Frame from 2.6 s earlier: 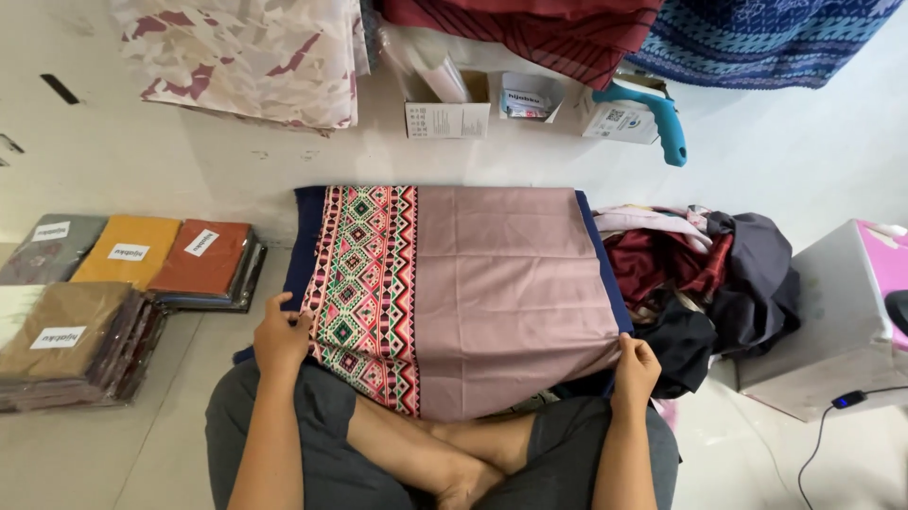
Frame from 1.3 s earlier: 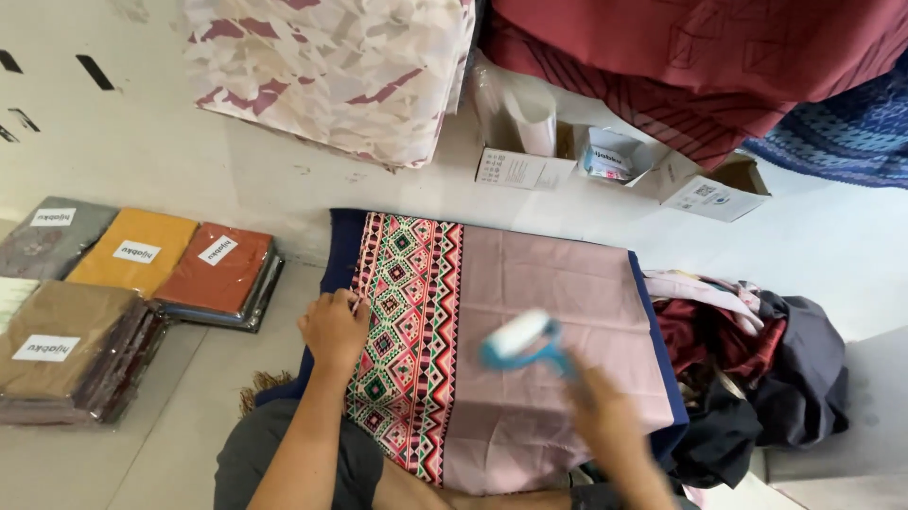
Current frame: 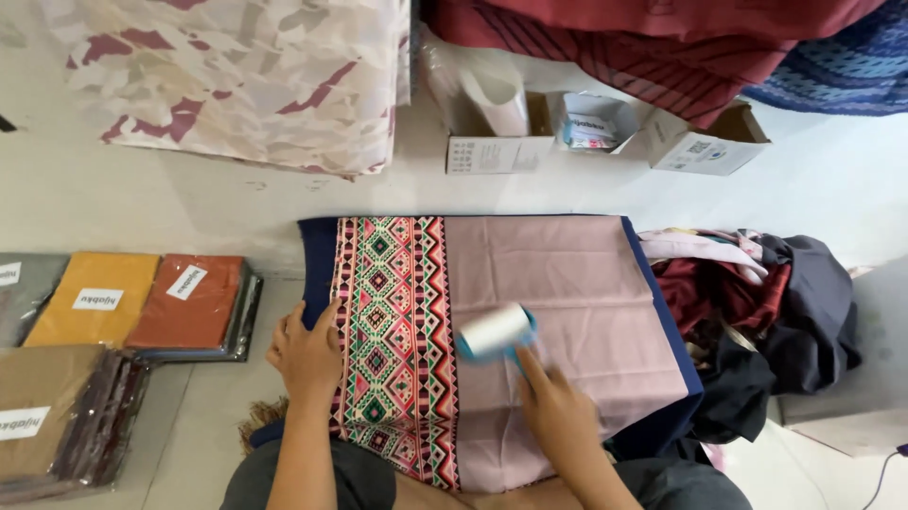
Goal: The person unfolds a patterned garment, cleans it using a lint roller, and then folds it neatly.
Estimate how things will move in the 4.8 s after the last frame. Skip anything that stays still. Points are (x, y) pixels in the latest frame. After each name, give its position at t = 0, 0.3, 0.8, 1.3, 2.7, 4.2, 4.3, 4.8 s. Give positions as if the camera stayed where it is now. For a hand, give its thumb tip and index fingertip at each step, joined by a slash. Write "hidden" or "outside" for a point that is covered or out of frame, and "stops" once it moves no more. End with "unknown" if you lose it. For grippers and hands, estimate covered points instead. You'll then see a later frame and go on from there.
blue-handled lint roller: (502, 340) (444, 230) (545, 403) (497, 228) (612, 386) (750, 180) (748, 128) (730, 139)
left hand: (329, 331)/(338, 304) (329, 333)/(337, 305) (423, 334)/(415, 299) (424, 343)/(410, 304) (414, 343)/(406, 302) (350, 344)/(346, 321) (305, 353)/(305, 344) (317, 397)/(307, 445)
right hand: (522, 376)/(516, 348) (456, 260)/(455, 235) (564, 452)/(567, 408) (506, 258)/(510, 233) (627, 434)/(634, 398) (769, 243)/(782, 211) (766, 177)/(776, 149) (745, 301)/(736, 319)

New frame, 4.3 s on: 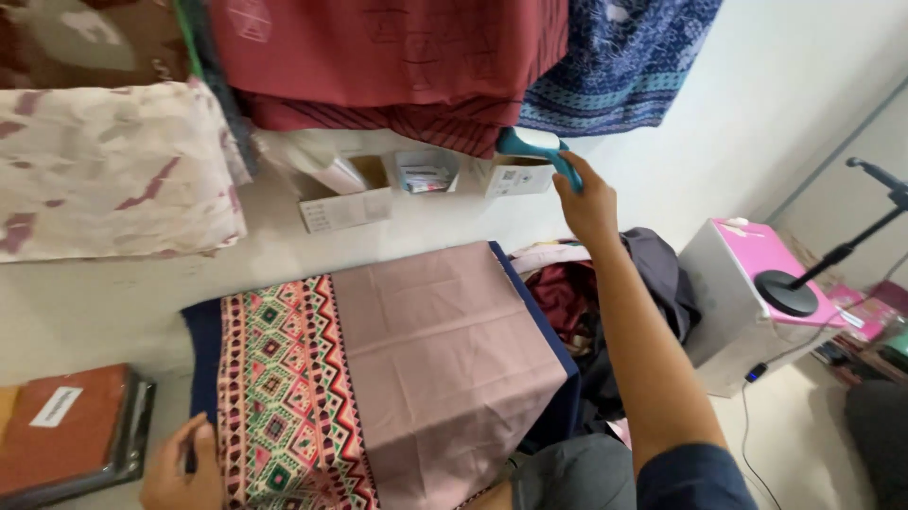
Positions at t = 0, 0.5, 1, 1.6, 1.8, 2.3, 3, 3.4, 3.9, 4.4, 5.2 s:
mauve scarf with colorful geometric border: (390, 375) (390, 375) (397, 388) (406, 382) (409, 371) (410, 341) (403, 345) (397, 339) (405, 331) (409, 333) (363, 343)
blue-handled lint roller: (542, 150) (537, 160) (537, 160) (537, 160) (537, 160) (537, 160) (537, 160) (537, 160) (537, 160) (525, 145) (302, 344)
left hand: (204, 425)/(204, 417) (224, 468)/outside outside (220, 487)/(229, 491) (192, 391)/(203, 394) (232, 262)/(228, 266) (231, 281)/(213, 283) (273, 381)/(255, 393) (236, 392)/(213, 393) (265, 395)/(246, 382) (265, 384)/(253, 360)
right hand: (559, 181)/(561, 161) (590, 280)/(588, 296) (548, 400)/(547, 388) (591, 371)/(591, 368) (598, 291)/(599, 293) (527, 228)/(530, 233) (511, 245)/(523, 237) (481, 305)/(489, 281) (497, 289)/(502, 269) (528, 147)/(532, 139) (337, 368)/(325, 344)

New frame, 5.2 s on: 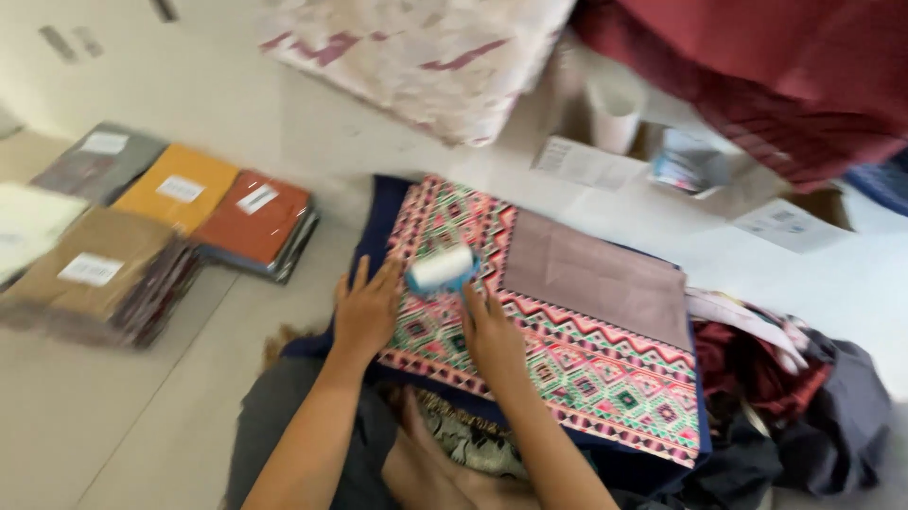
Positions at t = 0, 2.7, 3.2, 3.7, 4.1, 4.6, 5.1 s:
blue-handled lint roller: (447, 275) (562, 377) (521, 244) (551, 419) (567, 284) (580, 377) (625, 295)
left hand: (399, 289)/(398, 262) (456, 290)/(442, 255) (450, 307)/(438, 271) (425, 318)/(421, 291) (426, 323)/(418, 285) stops
right hand: (465, 314)/(466, 286) (567, 396)/(578, 379) (535, 270)/(536, 256) (557, 471)/(575, 444) (569, 319)/(580, 296) (579, 425)/(594, 401) (620, 327)/(635, 308)

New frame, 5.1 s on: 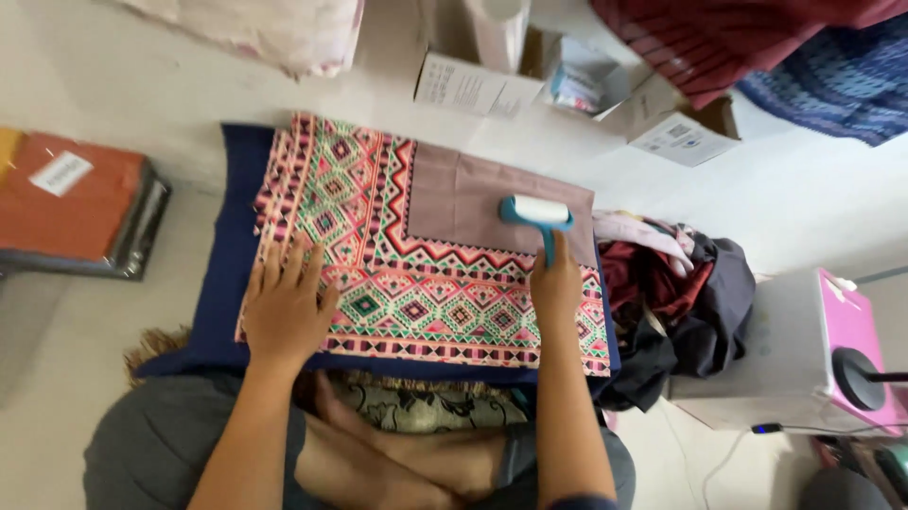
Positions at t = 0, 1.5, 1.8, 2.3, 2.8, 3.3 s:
blue-handled lint roller: (539, 220) (589, 326) (609, 358) (716, 112) (718, 145) (718, 145)
left hand: (337, 287)/(319, 246) (321, 280)/(304, 239) (317, 281)/(300, 243) (328, 268)/(316, 243) (330, 286)/(315, 246) (331, 289)/(312, 247)
right hand: (538, 253)/(550, 232) (588, 369)/(606, 342) (625, 398)/(637, 367) (737, 145)/(744, 122) (781, 212)/(777, 195) (534, 352)/(547, 327)

